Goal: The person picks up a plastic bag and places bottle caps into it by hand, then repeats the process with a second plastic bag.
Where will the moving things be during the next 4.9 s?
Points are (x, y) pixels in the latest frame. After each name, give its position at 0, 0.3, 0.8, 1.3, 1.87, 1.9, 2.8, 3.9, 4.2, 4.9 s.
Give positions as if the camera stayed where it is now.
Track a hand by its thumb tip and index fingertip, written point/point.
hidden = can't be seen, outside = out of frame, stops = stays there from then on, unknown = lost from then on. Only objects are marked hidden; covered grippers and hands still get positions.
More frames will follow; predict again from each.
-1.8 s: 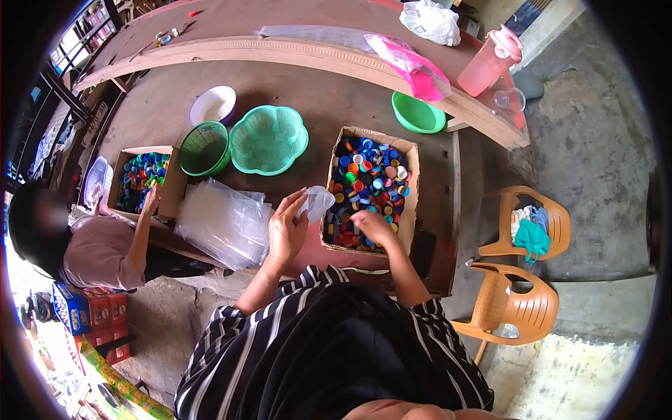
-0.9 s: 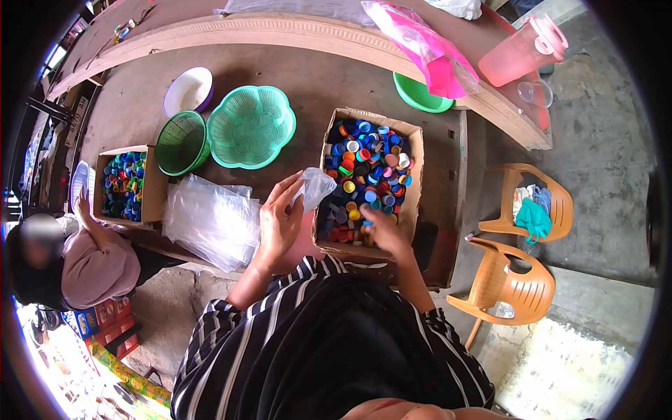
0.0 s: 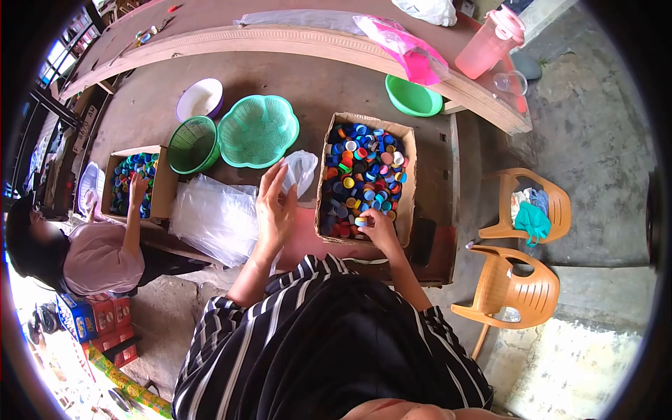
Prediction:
clear plastic bag: (298, 172) (314, 182) (317, 186) (319, 183) (320, 184) (320, 183) (322, 181) (321, 201) (323, 200) (325, 194)
gold bottle cap: (363, 220) (364, 223) (370, 225) (366, 217) (350, 206) (349, 205) (317, 183) hidden hidden hidden
gold bottle cap: hidden hidden hidden hidden hidden hidden hidden hidden (368, 222) (358, 202)
left hand: (292, 187)/(287, 162) (326, 217)/(320, 189) (331, 227)/(333, 205) (326, 216)/(327, 197) (325, 206)/(331, 187) (324, 204)/(330, 185) (307, 196)/(317, 175) (308, 215)/(316, 194) (311, 214)/(319, 193) (319, 211)/(329, 190)
right hand: (357, 228)/(361, 215) (359, 229)/(365, 220) (371, 227)/(373, 223) (361, 225)/(372, 213) (346, 200)/(351, 189) (349, 197)/(354, 185) (376, 223)/(375, 210) (366, 233)/(368, 228) (370, 221)/(368, 217) (362, 203)/(363, 196)

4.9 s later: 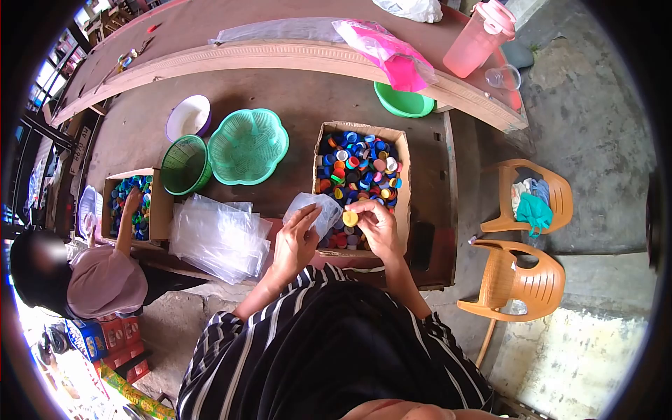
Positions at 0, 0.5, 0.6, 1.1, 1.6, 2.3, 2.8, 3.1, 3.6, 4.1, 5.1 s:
clear plastic bag: (316, 212) (296, 198) (292, 197) (261, 219) (254, 234) (256, 212) (286, 217) (294, 223) (314, 241) (342, 243) (345, 229)
gold bottle cap: (350, 218) (300, 214) (298, 214) (307, 232) (300, 243) hidden hidden hidden hidden hidden hidden
left hand: (311, 230)/(319, 209) (279, 211)/(287, 186) (272, 213)/(280, 184) (206, 245)/(209, 208) (205, 256)/(201, 224) (239, 223)/(239, 196) (280, 230)/(280, 206) (290, 235)/(289, 212) (341, 272)/(343, 246) (300, 240)/(292, 228) (298, 240)/(298, 236)
right hand: (354, 218)/(354, 212) (354, 206)/(352, 197) (346, 214)/(343, 206) (315, 233)/(302, 228) (309, 257)/(305, 244) (380, 243)/(386, 237) (378, 240)/(375, 229) (377, 240)/(375, 227) (376, 237)/(371, 233) (386, 233)/(386, 235) (397, 215)/(398, 209)

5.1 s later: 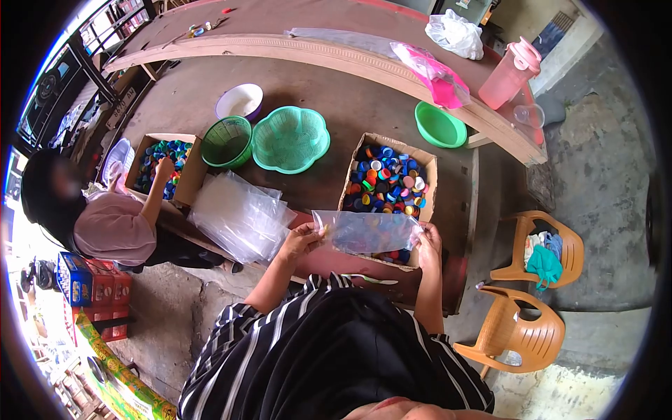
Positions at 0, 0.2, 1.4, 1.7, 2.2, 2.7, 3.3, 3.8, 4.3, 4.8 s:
clear plastic bag: (366, 231) (364, 232) (351, 226) (352, 225) (345, 224) (343, 214) (339, 201) (357, 192) (346, 195) (331, 189)
left hand: (320, 230)/(321, 227) (314, 230)/(318, 229) (312, 233)/(316, 228) (310, 231)/(314, 226) (308, 230)/(317, 223) (303, 232)/(311, 224) (305, 220)/(308, 218) (333, 198)/(319, 174) (330, 202)/(333, 189) (316, 195)/(322, 192)
right hand: (417, 229)/(419, 223) (416, 225)/(417, 221) (389, 223)/(401, 212) (400, 216)/(402, 206) (384, 218)/(380, 202) (394, 207)/(394, 189) (363, 224)/(368, 217) (367, 215)/(377, 212) (370, 212)/(373, 207) (352, 226)/(356, 224)

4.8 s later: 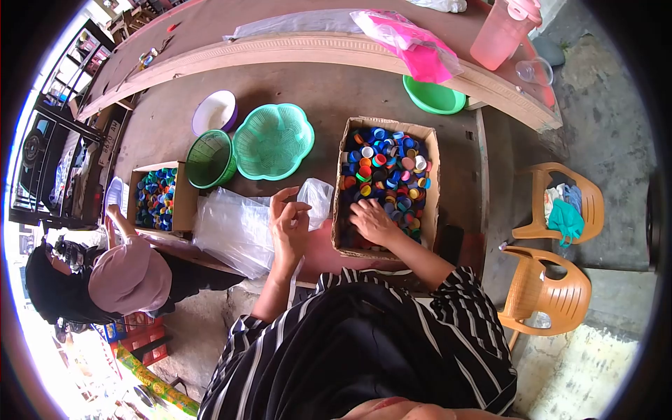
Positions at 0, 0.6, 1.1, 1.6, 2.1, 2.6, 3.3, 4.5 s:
clear plastic bag: (315, 202) (307, 209) (284, 230) (282, 241) (293, 242) (294, 237) (303, 213) (311, 220)
gold bottle cap: hidden hidden hidden (360, 228) (366, 220) (352, 207) (379, 205) hidden
left hand: (300, 212)/(306, 208) (291, 211)/(293, 195) (264, 228)/(259, 214) (271, 241)/(266, 225) (281, 243)/(278, 227) (283, 240)/(280, 225) (286, 211)/(284, 193) (296, 221)/(301, 202)
right hand: (353, 225)/(357, 221) (346, 220)/(349, 220) (352, 225)/(353, 224) (366, 232)/(363, 230) (367, 226)/(365, 222) (351, 208)/(353, 210) (381, 209)/(381, 207) (375, 236)/(375, 223)

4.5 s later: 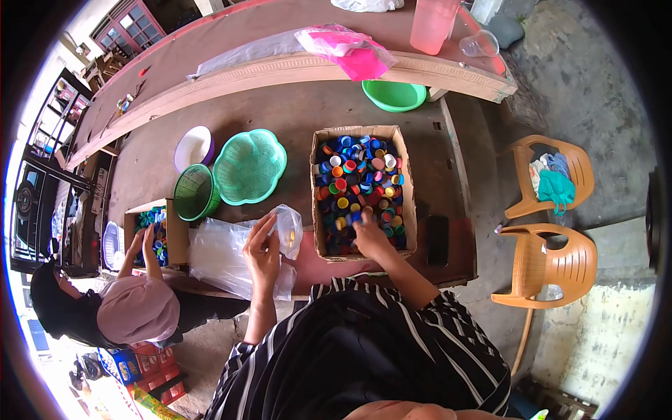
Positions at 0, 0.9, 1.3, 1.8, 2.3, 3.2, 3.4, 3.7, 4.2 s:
clear plastic bag: (287, 230) (292, 218) (293, 218) (289, 230) (289, 245) (285, 250) (281, 252) (287, 246) (310, 248)
gold bottle cap: hidden hidden hidden hidden (359, 213) (363, 229) stops
left hand: (274, 233)/(275, 214) (278, 222)/(277, 204) (278, 223)/(279, 205) (275, 235)/(277, 216) (274, 249)/(275, 232) (272, 251)/(271, 234) (267, 251)/(264, 235) (273, 251)/(276, 233) (339, 272)/(348, 259)
right hand: (358, 239)/(356, 226) (370, 238)/(367, 232) (352, 199)/(355, 194) (353, 206)/(351, 195) (356, 219)/(361, 206) (363, 236)/(363, 225) stops

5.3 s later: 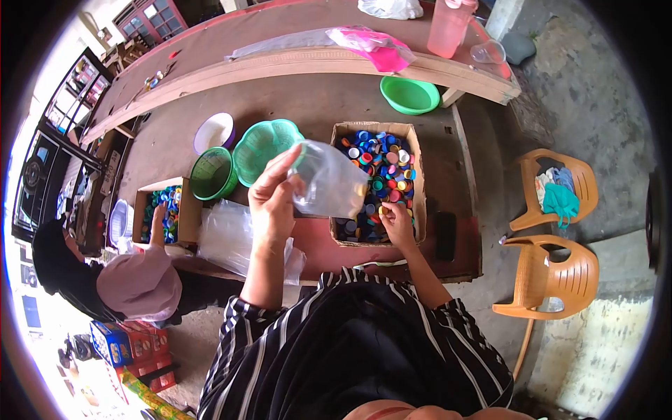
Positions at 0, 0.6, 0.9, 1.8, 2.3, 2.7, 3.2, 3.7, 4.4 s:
clear plastic bag: (328, 181) (332, 199) (362, 187) (361, 163) (354, 160) (335, 172) (301, 202) (292, 214) (288, 220)
gold bottle cap: (383, 210) (388, 198) (387, 179) hidden hidden hidden hidden hidden hidden
left hand: (293, 182)/(293, 152) (300, 202)/(297, 182) (344, 189)/(355, 169) (339, 164)/(350, 146) (330, 159)/(338, 141) (303, 172)/(311, 153) (259, 212)/(259, 192) (249, 232)/(247, 212) (242, 243)/(239, 221)
right hand: (381, 216)/(384, 204) (385, 204)/(392, 191) (386, 189)/(392, 170) (396, 192)/(395, 184) (400, 195)/(397, 184) (392, 200)/(388, 197) (384, 210)/(384, 206) (384, 209)/(387, 205) (389, 213)/(387, 198)

